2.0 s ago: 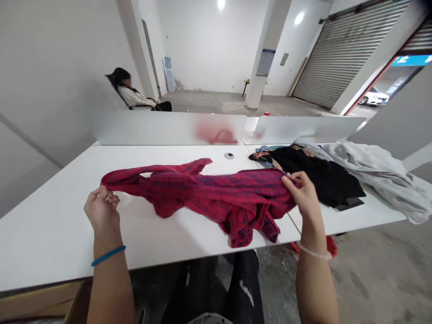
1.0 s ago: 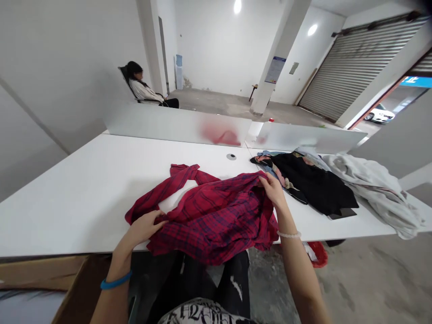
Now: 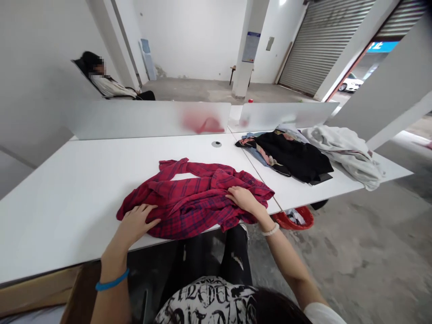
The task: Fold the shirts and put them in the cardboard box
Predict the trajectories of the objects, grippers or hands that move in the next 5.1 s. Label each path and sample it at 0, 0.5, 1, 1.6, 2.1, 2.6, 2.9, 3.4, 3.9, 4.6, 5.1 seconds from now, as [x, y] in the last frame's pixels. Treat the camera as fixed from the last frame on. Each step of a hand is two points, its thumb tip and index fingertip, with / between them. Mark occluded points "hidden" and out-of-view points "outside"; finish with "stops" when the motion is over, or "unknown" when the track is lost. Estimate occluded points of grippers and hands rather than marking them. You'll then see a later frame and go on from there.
red plaid shirt: [196, 202] [212, 265] [179, 272] [184, 219] [186, 202] [188, 193] [188, 194] [183, 198] [187, 198] stops
right hand: [225, 194]/[227, 195] [315, 296]/[304, 283] [266, 186]/[264, 188] [204, 202]/[206, 189] [198, 180]/[200, 171] [196, 167]/[198, 159] [197, 166]/[199, 160] [197, 166]/[199, 160] [177, 189]/[169, 179] [191, 168]/[194, 161] [196, 166]/[196, 161]

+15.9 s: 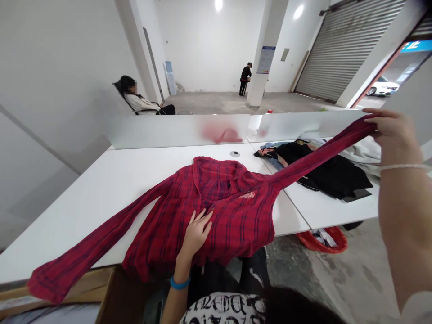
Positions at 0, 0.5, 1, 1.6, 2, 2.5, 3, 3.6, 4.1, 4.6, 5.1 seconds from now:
red plaid shirt: [209, 214] [212, 214] [216, 213] [208, 215] [207, 211] [207, 205] [210, 206] [211, 199] [214, 195] [217, 195] [218, 193]
left hand: [210, 223]/[214, 212] [209, 222]/[214, 212] [216, 229]/[220, 219] [207, 234]/[211, 229] [205, 236]/[209, 228] [206, 220]/[209, 209] [216, 230]/[216, 216] [209, 209]/[216, 207] [223, 222]/[223, 221] [234, 231]/[229, 231] [232, 237]/[229, 232]
right hand: [361, 123]/[362, 111] [367, 117]/[382, 104] [302, 147]/[302, 148] [232, 166]/[230, 166] [221, 169]/[223, 166] [215, 166]/[215, 161] [198, 160]/[201, 159] [208, 156]/[208, 155] [214, 152]/[216, 154] [221, 156]/[220, 155] [223, 157]/[222, 156]

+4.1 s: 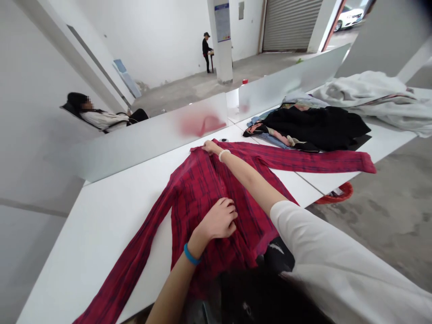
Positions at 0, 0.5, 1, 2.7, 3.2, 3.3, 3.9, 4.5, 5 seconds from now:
red plaid shirt: [216, 196] [219, 195] [219, 192] [224, 200] [219, 197] [218, 196] [218, 197] [228, 207] [231, 206]
left hand: [235, 224]/[235, 223] [249, 228]/[244, 230] [249, 234]/[244, 229] [145, 211]/[135, 210] unknown
right hand: [201, 149]/[203, 151] [210, 150]/[208, 150] [212, 151]/[211, 150] [204, 159]/[204, 151] [195, 156]/[195, 148] [195, 153]/[194, 147] [288, 181]/[284, 177] [279, 249]/[275, 244] [293, 254]/[294, 248]

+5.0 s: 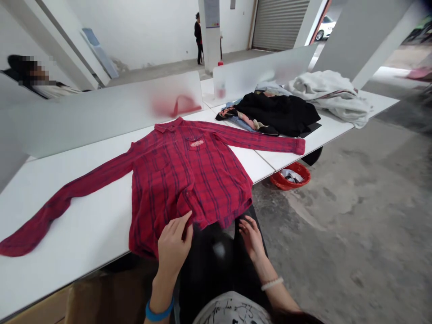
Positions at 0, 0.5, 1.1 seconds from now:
left hand: [191, 225]/[193, 212] [191, 216]/[196, 204] [201, 224]/[207, 209]
right hand: [243, 221]/[246, 217] [209, 221]/[206, 227] [208, 228]/[209, 235]

